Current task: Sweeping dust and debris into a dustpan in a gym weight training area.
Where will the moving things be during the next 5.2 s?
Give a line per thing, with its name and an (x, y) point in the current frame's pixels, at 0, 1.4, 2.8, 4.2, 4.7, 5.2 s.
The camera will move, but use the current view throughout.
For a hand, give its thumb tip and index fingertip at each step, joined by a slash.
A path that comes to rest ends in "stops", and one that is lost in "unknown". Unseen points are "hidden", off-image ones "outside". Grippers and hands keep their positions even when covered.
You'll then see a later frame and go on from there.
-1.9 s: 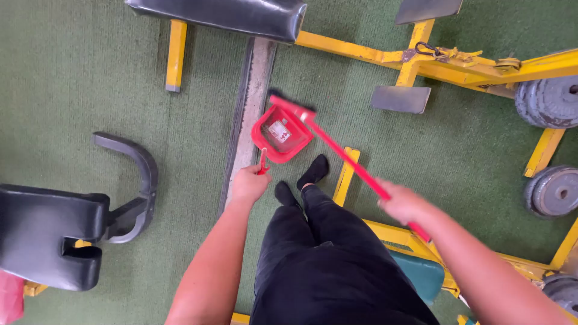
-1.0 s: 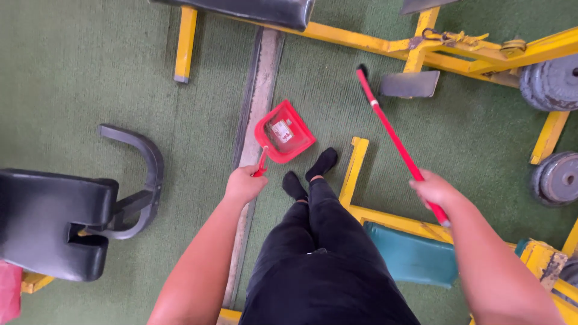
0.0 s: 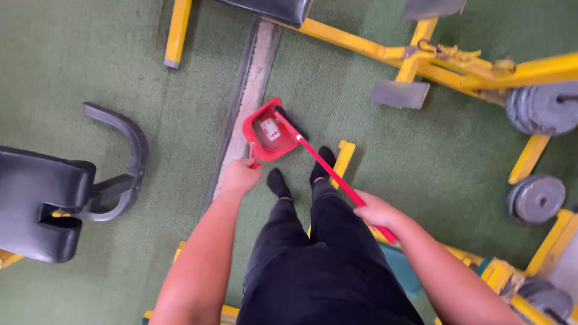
red long-handled dustpan: (270, 132) (262, 161) (246, 178) (250, 172) (242, 197) (258, 211)
red broom with black bristles: (331, 172) (315, 159) (328, 172) (333, 131) (307, 224) (348, 197)
left hand: (259, 173)/(255, 164) (263, 207)/(257, 199) (247, 216)/(244, 208) (242, 210)/(238, 205) (218, 244)/(220, 232) (243, 251)/(242, 239)
right hand: (358, 213)/(353, 191) (353, 183)/(339, 163) (346, 212)/(342, 194) (348, 170)/(350, 144) (325, 279)/(330, 253) (348, 243)/(358, 231)

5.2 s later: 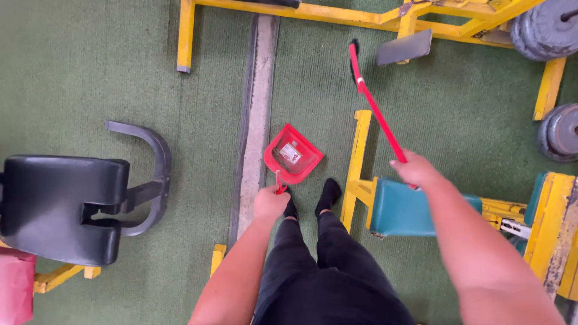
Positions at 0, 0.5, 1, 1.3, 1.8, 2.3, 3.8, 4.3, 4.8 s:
red long-handled dustpan: (293, 154) (300, 150) (303, 152) (304, 158) (297, 178) (289, 189) (284, 205) stops
red broom with black bristles: (379, 117) (364, 148) (349, 170) (376, 155) (365, 108) (361, 160) (351, 162) (362, 198) (336, 207)
left hand: (286, 196)/(282, 188) (294, 184)/(290, 181) (297, 185)/(294, 181) (291, 211)/(285, 203) (291, 226)/(282, 221) (287, 229)/(281, 222) (284, 241)/(279, 237) (288, 241)/(282, 236) (288, 245)/(282, 239)
right hand: (391, 162)/(397, 151) (415, 205)/(410, 179) (388, 210)/(381, 188) (432, 200)/(423, 196) (380, 150)/(392, 145) (406, 209)/(408, 201) (396, 208)/(388, 180) (410, 225)/(399, 202) (373, 240)/(363, 219)

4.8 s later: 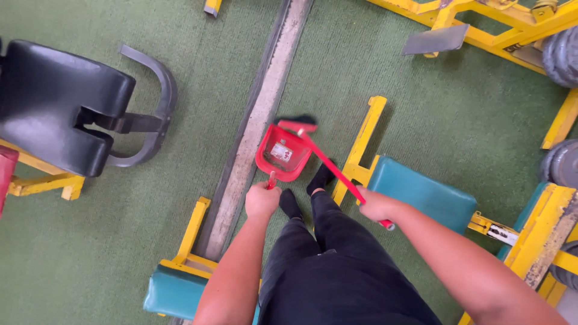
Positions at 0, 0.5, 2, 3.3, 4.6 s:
red long-handled dustpan: (283, 153) (283, 164) (317, 137) outside outside
red broom with black bristles: (334, 169) (374, 128) (396, 172) (418, 94) (459, 120)
left hand: (278, 189)/(273, 185) (265, 207)/(261, 199) (265, 157)/(266, 153) outside outside
right hand: (363, 207)/(357, 188) (384, 177)/(386, 162) (410, 244)/(406, 237) (388, 112)/(402, 111) (426, 129)/(426, 139)

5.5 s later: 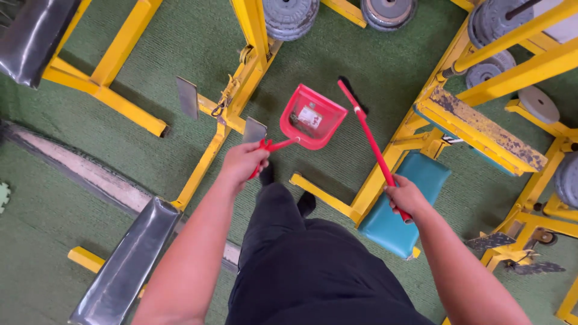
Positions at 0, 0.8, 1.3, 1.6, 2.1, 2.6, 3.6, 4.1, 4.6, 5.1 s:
red long-handled dustpan: (311, 118) (271, 60) (270, 53) (275, 44) (278, 42) (277, 49) (264, 59) stops
red broom with black bristles: (374, 146) (341, 71) (368, 49) (357, 33) (380, 15) (346, 69) (358, 37) (341, 60) (329, 75) (334, 61)
left hand: (266, 153)/(270, 151) (260, 75)/(259, 77) (259, 74)/(258, 76) (268, 67)/(270, 70) (277, 61)/(277, 66) (271, 70)/(267, 71) (264, 78)/(263, 79) (263, 75)/(260, 77) stops
right hand: (385, 187)/(388, 175) (352, 105)/(358, 92) (383, 71)/(389, 64) (367, 60)/(368, 55) (409, 33)/(406, 24) (384, 83)/(376, 72) (381, 60)/(382, 46) (376, 81)/(372, 68) (367, 95)/(360, 81) (358, 89)/(356, 71)

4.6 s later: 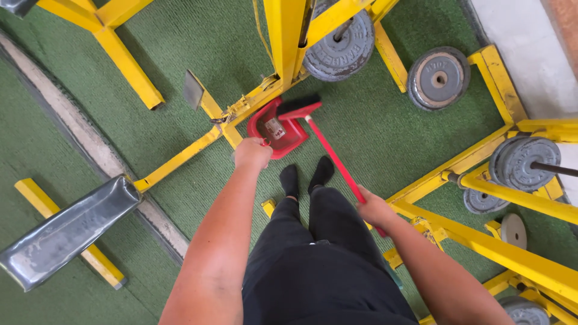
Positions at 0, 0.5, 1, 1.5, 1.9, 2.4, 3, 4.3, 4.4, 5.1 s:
red broom with black bristles: (337, 162) (348, 151) (381, 137) (370, 152) (333, 158) (366, 145) (352, 150) (398, 154) (411, 143) (384, 151)
left hand: (267, 151)/(265, 142) (265, 152)/(263, 145) (266, 150)/(264, 147) (265, 151)/(262, 143) (266, 152)/(265, 148) (265, 154)/(264, 148) (267, 154)/(264, 146) (267, 162)/(265, 156) (268, 164)/(267, 158) (272, 163)/(272, 159)
right hand: (361, 204)/(363, 183) (356, 194)/(364, 172) (382, 174)/(387, 157) (385, 198)/(389, 177) (353, 200)/(357, 177) (369, 184)/(375, 167) (361, 189)/(366, 169) (443, 213)/(449, 208) (452, 196)/(460, 198) (410, 200)/(412, 201)

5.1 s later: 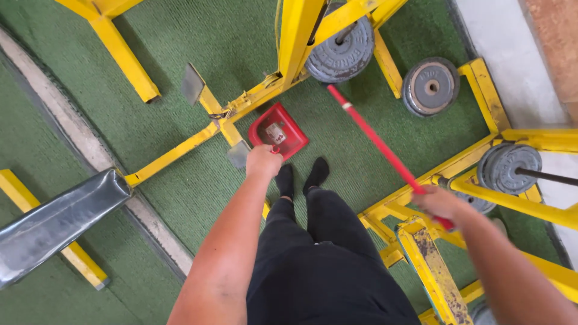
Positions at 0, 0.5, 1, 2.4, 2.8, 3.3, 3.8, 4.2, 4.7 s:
red long-handled dustpan: (277, 134) (278, 137) (280, 136) (288, 127) (289, 128) (282, 131) (278, 132) (275, 133) (273, 134)
red broom with black bristles: (386, 152) (327, 175) (350, 162) (400, 124) (363, 140) (412, 132) (361, 157) (359, 133) (388, 131)
right hand: (410, 199)/(412, 201) (347, 218)/(347, 219) (350, 206)/(350, 208) (409, 144)/(410, 135) (369, 163)/(368, 158) (420, 156)/(418, 141) (381, 179)/(375, 160) (358, 156)/(361, 156) (398, 152)/(396, 137)

